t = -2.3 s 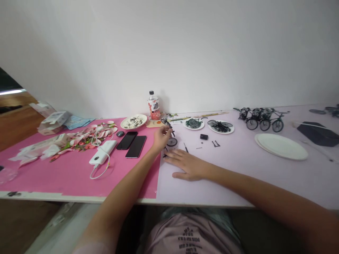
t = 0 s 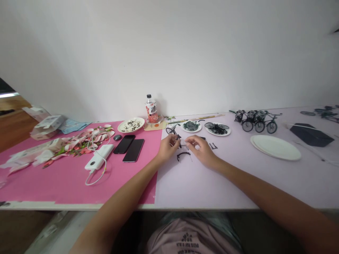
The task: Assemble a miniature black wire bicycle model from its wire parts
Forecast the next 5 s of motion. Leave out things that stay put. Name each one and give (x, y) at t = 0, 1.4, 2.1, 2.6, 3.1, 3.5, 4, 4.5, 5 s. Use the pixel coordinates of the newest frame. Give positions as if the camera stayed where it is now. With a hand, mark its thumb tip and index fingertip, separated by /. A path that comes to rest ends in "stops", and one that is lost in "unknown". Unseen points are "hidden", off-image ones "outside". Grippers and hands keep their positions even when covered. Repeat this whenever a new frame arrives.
miniature black wire bicycle: (174, 135) (178, 139) stops
left hand: (181, 140)/(178, 139) (183, 144)/(182, 142) (184, 145)/(182, 143) (184, 146)/(182, 144) (183, 146)/(183, 144) (183, 147)/(183, 144) (183, 146)/(182, 144) (185, 145)/(183, 143) (186, 146)/(183, 145)

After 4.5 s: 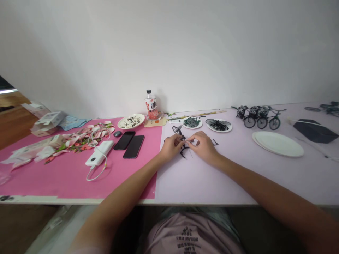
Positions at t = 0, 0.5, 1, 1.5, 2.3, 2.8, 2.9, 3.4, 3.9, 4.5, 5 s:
left hand: (185, 142)/(183, 139) (186, 143)/(183, 141) (184, 142)/(182, 141) (182, 135)/(177, 138) (181, 134)/(177, 136) (180, 130)/(176, 135) stops
right hand: (188, 142)/(188, 143) (188, 143)/(187, 144) (185, 144)/(185, 144) (185, 149)/(182, 151) (186, 144)/(182, 147) (183, 147)/(180, 147) (183, 147)/(180, 147) (185, 144)/(181, 145) stops

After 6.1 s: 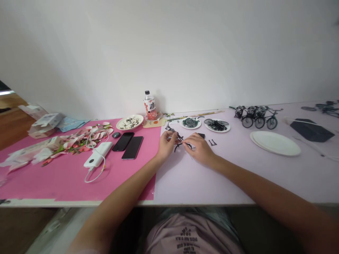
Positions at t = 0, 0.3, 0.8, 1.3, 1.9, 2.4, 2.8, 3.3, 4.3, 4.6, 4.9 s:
small curved black wire part: (179, 145) (183, 138) (188, 140) (188, 144) stops
right hand: (185, 144)/(181, 144) (189, 139)/(183, 136) (191, 136)/(188, 139) (182, 146)/(183, 145) (185, 142)/(185, 145) (185, 142)/(184, 144) (184, 143)/(183, 144) (184, 143)/(184, 145) (186, 142)/(187, 145) stops

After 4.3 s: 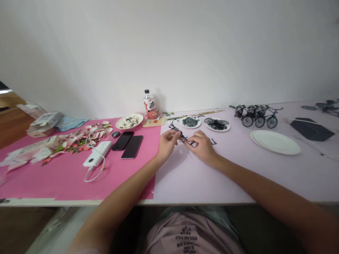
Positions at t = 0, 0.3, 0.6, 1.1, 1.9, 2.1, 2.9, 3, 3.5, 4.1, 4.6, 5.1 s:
right hand: (186, 141)/(187, 144) (185, 141)/(188, 145) (185, 141)/(187, 144) (186, 140)/(186, 143) (185, 141)/(186, 144) (185, 141)/(186, 144) (185, 143)/(185, 146) (185, 143)/(185, 146) (184, 144)/(185, 147) (183, 146)/(185, 149) stops

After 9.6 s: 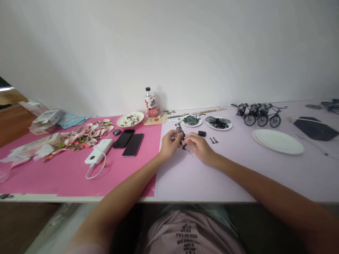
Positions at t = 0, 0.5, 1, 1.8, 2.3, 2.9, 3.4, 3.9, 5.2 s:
small curved black wire part: (184, 147) (185, 147) (184, 145) (186, 141) (187, 138) (187, 139) stops
right hand: (187, 141)/(183, 146) (186, 141)/(183, 146) (188, 140)/(183, 144) (191, 139)/(187, 141) (192, 135)/(188, 138) (192, 136)/(188, 138) (188, 137)/(187, 137) (188, 136)/(186, 134) (189, 137)/(189, 138)

